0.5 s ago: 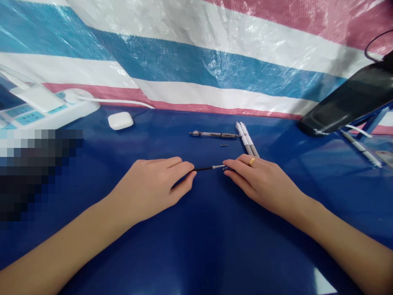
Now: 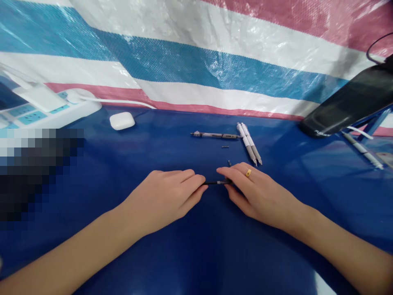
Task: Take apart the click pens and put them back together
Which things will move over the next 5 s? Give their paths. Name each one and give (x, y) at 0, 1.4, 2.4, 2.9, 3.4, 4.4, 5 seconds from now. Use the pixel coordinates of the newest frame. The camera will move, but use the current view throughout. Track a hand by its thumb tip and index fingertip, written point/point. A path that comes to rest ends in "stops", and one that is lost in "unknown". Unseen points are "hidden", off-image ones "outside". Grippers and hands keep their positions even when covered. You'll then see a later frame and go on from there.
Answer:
right hand: (230, 186)/(219, 177) (226, 189)/(223, 186) (225, 190)/(222, 186) (226, 189)/(222, 186) (225, 189)/(221, 187) stops

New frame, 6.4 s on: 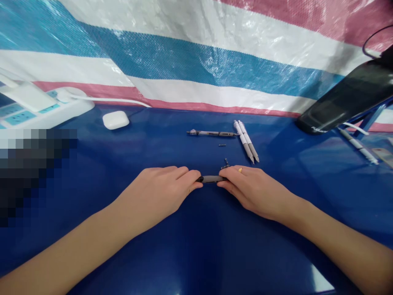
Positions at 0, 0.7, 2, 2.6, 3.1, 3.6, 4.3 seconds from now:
black click pen with grey grip: (209, 179) (205, 176) (245, 137) (241, 140) stops
black click pen with grey grip: (212, 133) (212, 133) (212, 133) (212, 133) (214, 138) (204, 154) (211, 181)
left hand: (197, 186)/(196, 180) (191, 177)/(187, 168) (188, 175)/(192, 164) (188, 169)/(192, 162) (211, 140)/(210, 137) (196, 158)/(196, 157) (205, 186)/(198, 187)
right hand: (221, 186)/(219, 184) (220, 185)/(221, 185) (251, 152)/(262, 164) (237, 159)/(245, 162) (229, 167)/(226, 166) (230, 166)/(224, 149) (219, 187)/(219, 187)

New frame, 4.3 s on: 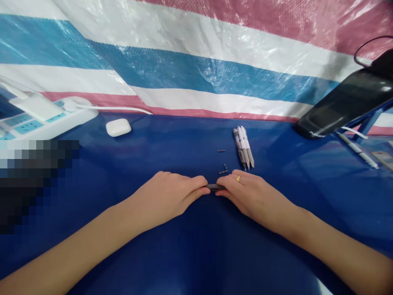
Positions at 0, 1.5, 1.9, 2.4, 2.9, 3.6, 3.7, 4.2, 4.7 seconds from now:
black click pen with grey grip: (210, 187) (209, 184) (210, 183) (210, 183) (212, 177) (205, 172) (205, 173) (205, 172) (202, 168)
left hand: (204, 192)/(197, 192) (203, 191)/(198, 190) (203, 190)/(198, 189) (203, 189)/(199, 187) (200, 185)/(198, 183) (196, 178)/(192, 178) (196, 179)/(192, 178) (195, 179)/(193, 175) (190, 174)/(189, 169)
right hand: (218, 193)/(218, 192) (221, 189)/(222, 188) (221, 188)/(224, 187) (221, 189)/(223, 185) (228, 181)/(226, 177) (242, 157)/(242, 153) (240, 159)/(238, 156) (224, 183)/(222, 183) (222, 183)/(221, 182)

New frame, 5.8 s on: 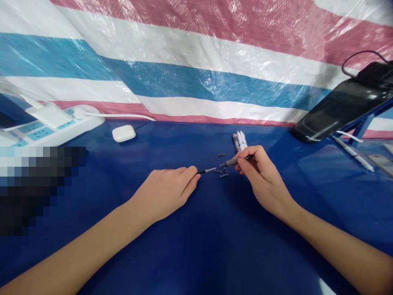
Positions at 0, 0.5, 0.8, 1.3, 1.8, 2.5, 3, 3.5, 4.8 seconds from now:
black click pen with grey grip: (206, 170) (212, 170) (212, 182) (211, 184) stops
left hand: (198, 178)/(190, 182) (199, 181)/(201, 174) (204, 191)/(209, 178) (204, 192)/(207, 182) (204, 191)/(207, 181) (203, 190)/(208, 179) (204, 190)/(207, 180) (203, 190)/(208, 178) (204, 193)/(207, 183)
right hand: (241, 159)/(239, 161) (231, 168)/(230, 165) (222, 187)/(222, 183) (221, 189)/(221, 188) (221, 188)/(221, 187) (222, 189)/(222, 188) (222, 188)/(220, 184) (222, 188)/(220, 185) (221, 190)/(226, 195)

